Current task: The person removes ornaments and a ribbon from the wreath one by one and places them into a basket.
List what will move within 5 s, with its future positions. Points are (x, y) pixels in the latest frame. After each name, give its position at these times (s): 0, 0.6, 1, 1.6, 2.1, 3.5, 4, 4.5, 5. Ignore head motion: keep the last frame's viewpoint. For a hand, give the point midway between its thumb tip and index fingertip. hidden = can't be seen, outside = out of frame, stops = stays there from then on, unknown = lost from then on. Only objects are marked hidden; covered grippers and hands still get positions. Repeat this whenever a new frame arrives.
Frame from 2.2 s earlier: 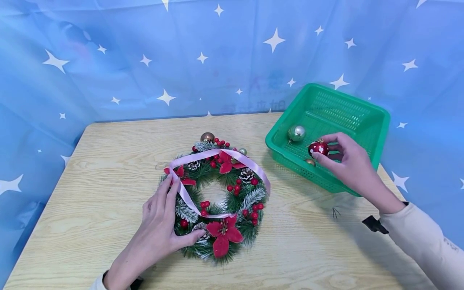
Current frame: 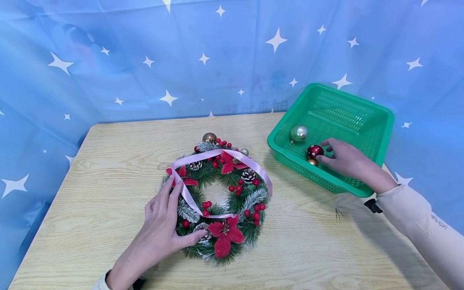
small silver ball ornament: (244, 152) (246, 153) (249, 154) (251, 156) (253, 157) (261, 167) (264, 169) hidden hidden
bronze ball ornament: (210, 139) (211, 139) (214, 139) (217, 140) (220, 140) (231, 142) (236, 143) (243, 145) (245, 147)
pink satin ribbon: (240, 157) (242, 157) (244, 158) (245, 159) (246, 161) (248, 165) (252, 165) (255, 166) (255, 167)
right hand: (325, 151) (322, 141) (313, 147) (282, 172) (263, 191) (254, 202) (261, 195) (255, 197) (253, 201)

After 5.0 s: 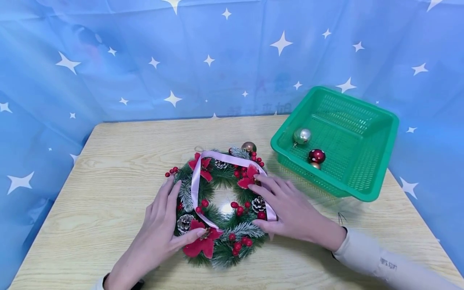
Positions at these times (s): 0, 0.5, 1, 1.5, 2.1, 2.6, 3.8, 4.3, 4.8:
small silver ball ornament: hidden hidden (276, 191) (276, 191) (278, 191) (279, 189) (310, 156) (323, 153) (325, 162)
bronze ball ornament: (249, 149) (253, 152) (257, 153) stops
right hand: (256, 204) (253, 208) (273, 197) (283, 187) (282, 194) (284, 192) (316, 159) (328, 154) (330, 163)

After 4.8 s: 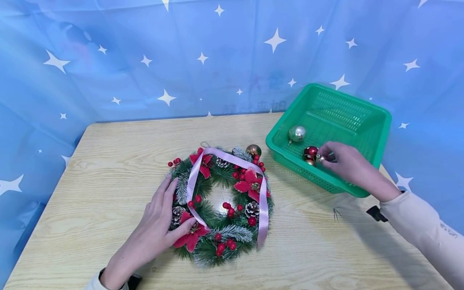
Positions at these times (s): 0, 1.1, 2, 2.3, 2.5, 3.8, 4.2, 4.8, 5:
bronze ball ornament: (253, 151) (253, 151) (253, 151) (253, 151) (258, 154) (261, 159) (262, 163) hidden hidden
pink satin ribbon: (261, 173) (261, 173) (261, 173) (261, 173) (262, 176) (256, 180) (253, 182) (258, 184) (259, 184)
left hand: (192, 198) (192, 198) (192, 198) (192, 197) (193, 196) (197, 205) (200, 207) (200, 203) unknown
right hand: (325, 159) (325, 166) (319, 155) (299, 171) (277, 191) (254, 207) (251, 210) (259, 199) (258, 201)

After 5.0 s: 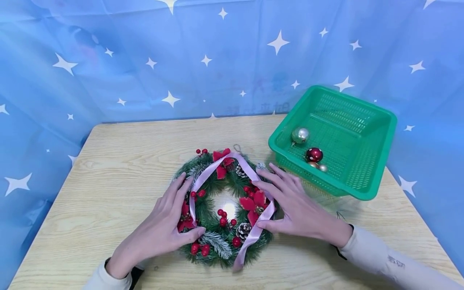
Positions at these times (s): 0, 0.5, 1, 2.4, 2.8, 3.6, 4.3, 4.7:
bronze ball ornament: hidden hidden hidden (286, 190) (287, 191) (297, 173) (326, 152) (329, 153)
right hand: (260, 203) (257, 206) (253, 213) (287, 188) (288, 193) (299, 174) (331, 151) (332, 151)

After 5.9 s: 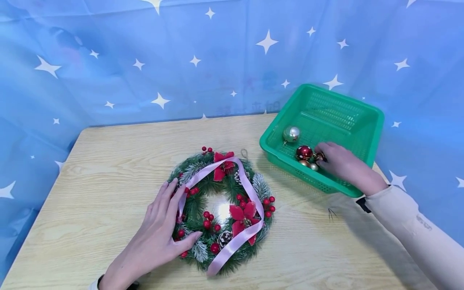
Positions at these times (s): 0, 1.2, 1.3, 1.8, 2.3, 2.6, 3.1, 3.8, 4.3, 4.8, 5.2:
pink satin ribbon: (252, 191) (252, 191) (252, 191) (252, 190) (250, 192) (249, 193) (250, 193) (250, 189) (256, 184) (277, 165) (298, 148)
right hand: (323, 157) (272, 187) (268, 193) (262, 203) (260, 210) (259, 213) (263, 193) (254, 189) (261, 185) (284, 169) (305, 152)

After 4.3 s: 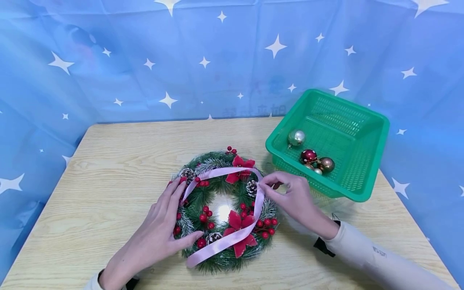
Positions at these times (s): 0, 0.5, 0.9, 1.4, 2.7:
pink satin ribbon: (261, 185) (283, 167) (304, 152) (330, 136) (344, 148)
right hand: (267, 187) (290, 172) (311, 156) (339, 138) (352, 149)

